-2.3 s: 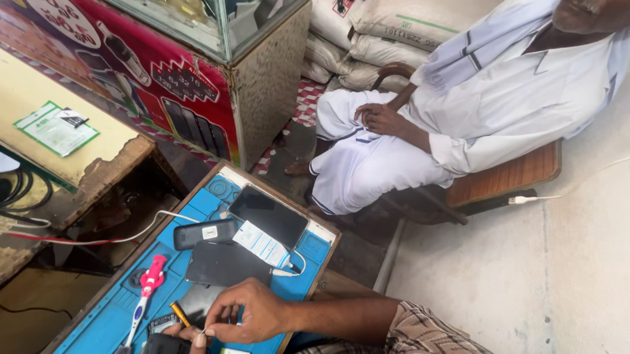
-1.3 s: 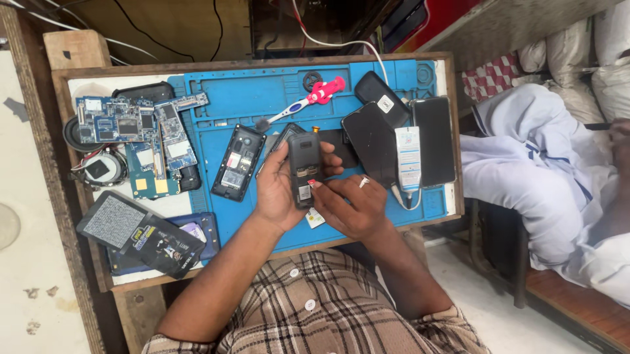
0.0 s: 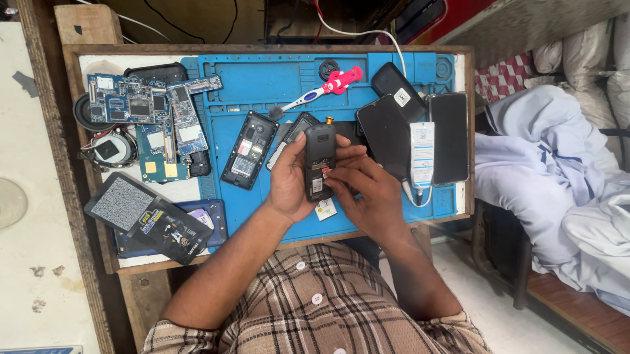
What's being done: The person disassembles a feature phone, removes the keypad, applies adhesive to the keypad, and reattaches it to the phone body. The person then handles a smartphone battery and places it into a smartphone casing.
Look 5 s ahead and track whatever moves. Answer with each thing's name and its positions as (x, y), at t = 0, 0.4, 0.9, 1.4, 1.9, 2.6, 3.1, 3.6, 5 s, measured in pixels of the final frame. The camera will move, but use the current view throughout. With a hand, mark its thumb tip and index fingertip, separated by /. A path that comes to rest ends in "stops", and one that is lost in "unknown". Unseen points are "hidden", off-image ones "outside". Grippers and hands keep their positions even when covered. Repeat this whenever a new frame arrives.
left hand: (297, 133)/(345, 140) (297, 134)/(345, 142) (295, 133)/(344, 142) (295, 135)/(340, 146) stops

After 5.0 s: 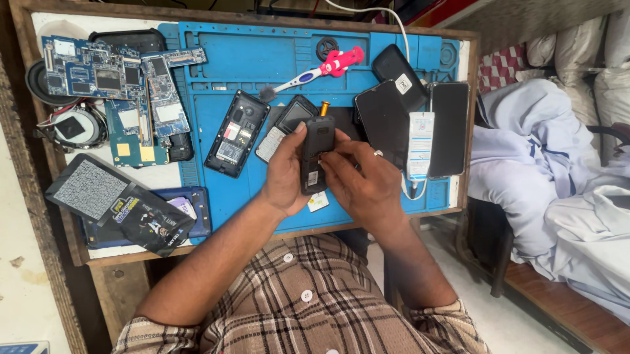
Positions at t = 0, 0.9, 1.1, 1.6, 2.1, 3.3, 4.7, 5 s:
right hand: (326, 165)/(326, 151) (326, 168)/(325, 153) (324, 167)/(324, 154) (324, 166)/(324, 154) (325, 168)/(327, 154) (330, 173)/(336, 160) (323, 166)/(326, 154) (324, 165)/(328, 153)

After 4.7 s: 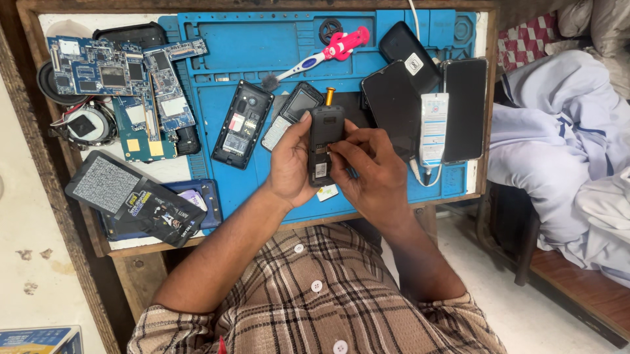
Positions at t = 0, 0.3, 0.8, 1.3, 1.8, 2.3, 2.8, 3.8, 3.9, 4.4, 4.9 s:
black feature phone: (325, 146) (324, 146) (325, 146) (326, 147) (302, 134) (307, 134) (315, 139) (330, 150) (338, 147) (318, 140) (254, 150)
small red SIM card: hidden hidden (332, 149) (333, 150) (310, 137) (314, 137) (322, 140) hidden hidden hidden hidden
white phone battery: (327, 192) (327, 192) (327, 192) (327, 192) (327, 192) (327, 197) (319, 161) hidden hidden hidden hidden
left hand: (303, 114)/(348, 124) (303, 114)/(347, 126) (302, 114)/(349, 126) (302, 111)/(357, 130) (269, 101)/(332, 110) (276, 101)/(334, 108) (291, 103)/(344, 116) (330, 128)/(351, 118) (345, 141)/(347, 115) (315, 163)/(296, 113) (258, 172)/(236, 126)
right hand: (330, 155)/(333, 143) (331, 155)/(334, 143) (340, 158)/(343, 146) (388, 147)/(393, 140) (338, 189)/(336, 169) (327, 208)/(320, 188) (329, 158)/(332, 139) (330, 185)/(340, 156) (334, 184)/(353, 150) (323, 186)/(335, 140) (321, 246)/(299, 208)

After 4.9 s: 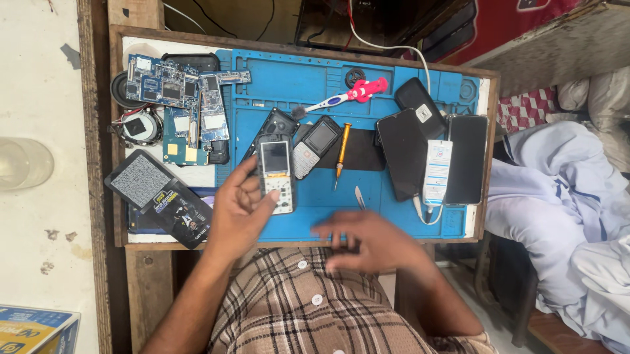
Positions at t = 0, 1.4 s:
black feature phone: (277, 174) (303, 217)
left hand: (278, 193)/(264, 153) (304, 231)/(315, 197)
right hand: (327, 268)/(310, 231) (321, 239)/(314, 229)

